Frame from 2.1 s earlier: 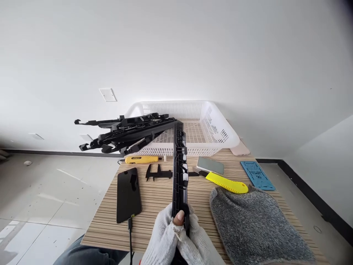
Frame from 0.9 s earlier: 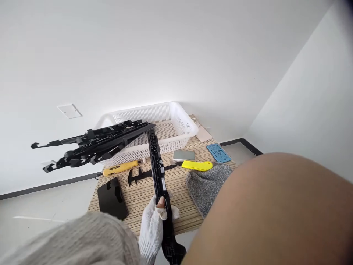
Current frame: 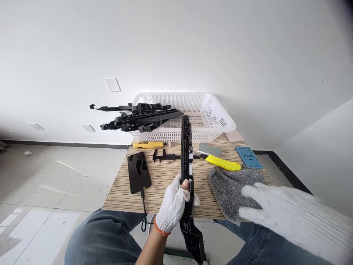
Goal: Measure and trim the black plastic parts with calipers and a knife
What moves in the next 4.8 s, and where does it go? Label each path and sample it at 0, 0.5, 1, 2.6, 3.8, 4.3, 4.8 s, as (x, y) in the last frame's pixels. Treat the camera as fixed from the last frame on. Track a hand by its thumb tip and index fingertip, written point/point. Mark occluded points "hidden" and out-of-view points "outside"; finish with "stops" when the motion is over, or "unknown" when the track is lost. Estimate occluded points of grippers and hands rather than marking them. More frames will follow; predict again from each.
black calipers: (173, 157) (174, 157) (172, 153) (207, 149) (202, 147) (200, 143) (209, 155)
left hand: (186, 178)/(191, 186) (199, 198)/(193, 178) (197, 204)/(197, 183) (197, 187)/(191, 185) (204, 196)/(193, 175) unknown
right hand: (253, 200)/(252, 205) (184, 159)/(185, 157) (189, 152)/(183, 151) (206, 171)/(201, 163) (204, 161)/(200, 151) (200, 156)/(201, 146) (210, 166)/(210, 164)

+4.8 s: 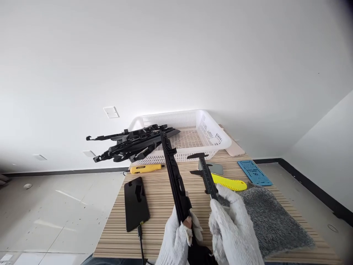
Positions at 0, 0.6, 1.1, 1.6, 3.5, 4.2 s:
long black plastic bracket: hidden (183, 176) (182, 177) (181, 179) hidden (192, 136)
black calipers: (208, 179) (210, 202) (207, 202) (227, 203) (202, 203) (202, 203)
right hand: (210, 193)/(213, 187) (216, 223)/(215, 226) (218, 223)/(211, 220) (226, 221)/(225, 209) unknown

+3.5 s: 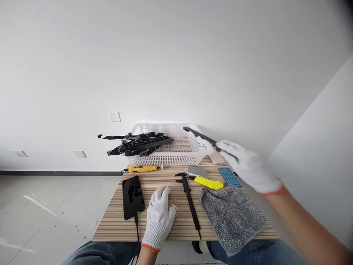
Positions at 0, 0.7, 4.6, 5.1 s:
long black plastic bracket: hidden (185, 143) (193, 145) (193, 145)
black calipers: (190, 199) (190, 199) (197, 127) (187, 131)
left hand: (167, 204)/(169, 190) (167, 207)/(173, 195) (173, 202)/(178, 207) (173, 202)/(178, 207)

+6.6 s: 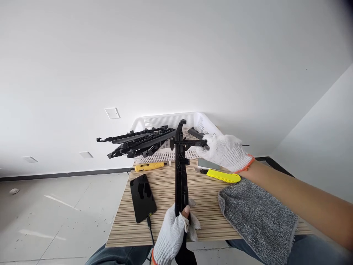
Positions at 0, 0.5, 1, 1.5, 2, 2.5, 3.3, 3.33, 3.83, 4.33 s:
black calipers: (195, 143) (194, 148) (191, 144) (188, 140) (197, 159) (203, 150) (199, 153) (199, 153) (199, 157) (196, 173)
left hand: (190, 203)/(193, 199) (184, 202)/(187, 196) (182, 199)/(185, 193) (187, 202)/(192, 201) (184, 201)/(189, 200) (183, 201)/(188, 198) (184, 201)/(189, 202) (184, 201)/(189, 202) (183, 201)/(189, 203) (183, 200)/(188, 209)

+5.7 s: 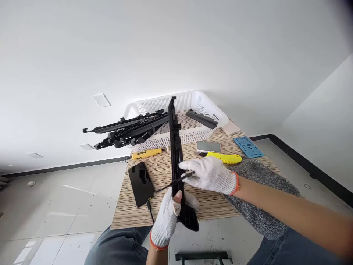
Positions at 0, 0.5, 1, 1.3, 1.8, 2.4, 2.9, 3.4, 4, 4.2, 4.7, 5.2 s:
long black plastic bracket: (177, 158) (183, 147) (174, 146) (174, 147) (174, 146) (174, 145) (175, 146) (173, 144) stops
black calipers: (181, 179) (186, 161) (194, 167) (188, 166) (190, 166) (191, 165) (191, 167) (190, 170) (191, 170) (192, 170) (189, 164) (190, 165)
left hand: (182, 188)/(188, 187) (198, 215)/(192, 197) (197, 203)/(190, 191) (195, 203)/(190, 192) (195, 201)/(190, 190) (196, 200)/(191, 191) (195, 200)/(190, 190) (197, 197)/(191, 185) (194, 195)/(192, 192) (194, 195)/(191, 192) (195, 195)/(190, 182) (195, 195)/(185, 176)
right hand: (181, 176)/(180, 166) (188, 163)/(185, 154) (204, 162)/(196, 151) (196, 164)/(189, 152) (199, 165)/(194, 154) (199, 165)/(195, 155) (194, 167)/(191, 151) (198, 166)/(191, 157) (193, 171)/(191, 152) (198, 168)/(192, 151) (197, 161)/(191, 153) (196, 162)/(198, 158)

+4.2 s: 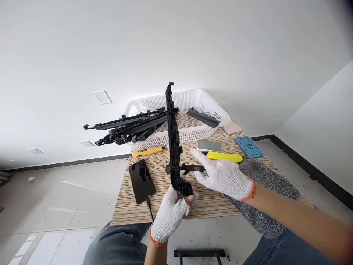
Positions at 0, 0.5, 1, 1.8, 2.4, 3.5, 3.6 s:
black calipers: (192, 169) (189, 162) (190, 163) (191, 164) (191, 164) (207, 153) (236, 141)
left hand: (194, 193)/(191, 190) (195, 193)/(190, 180) (195, 193)/(185, 174) (195, 193)/(187, 175) (195, 193)/(190, 179) (194, 192)/(187, 176) (194, 193)/(187, 177)
right hand: (198, 166)/(193, 150) (197, 160)/(191, 152) (196, 160)/(198, 157) (195, 161)/(200, 158) (198, 160)/(208, 166) (211, 153)/(211, 148) (224, 148)/(223, 143)

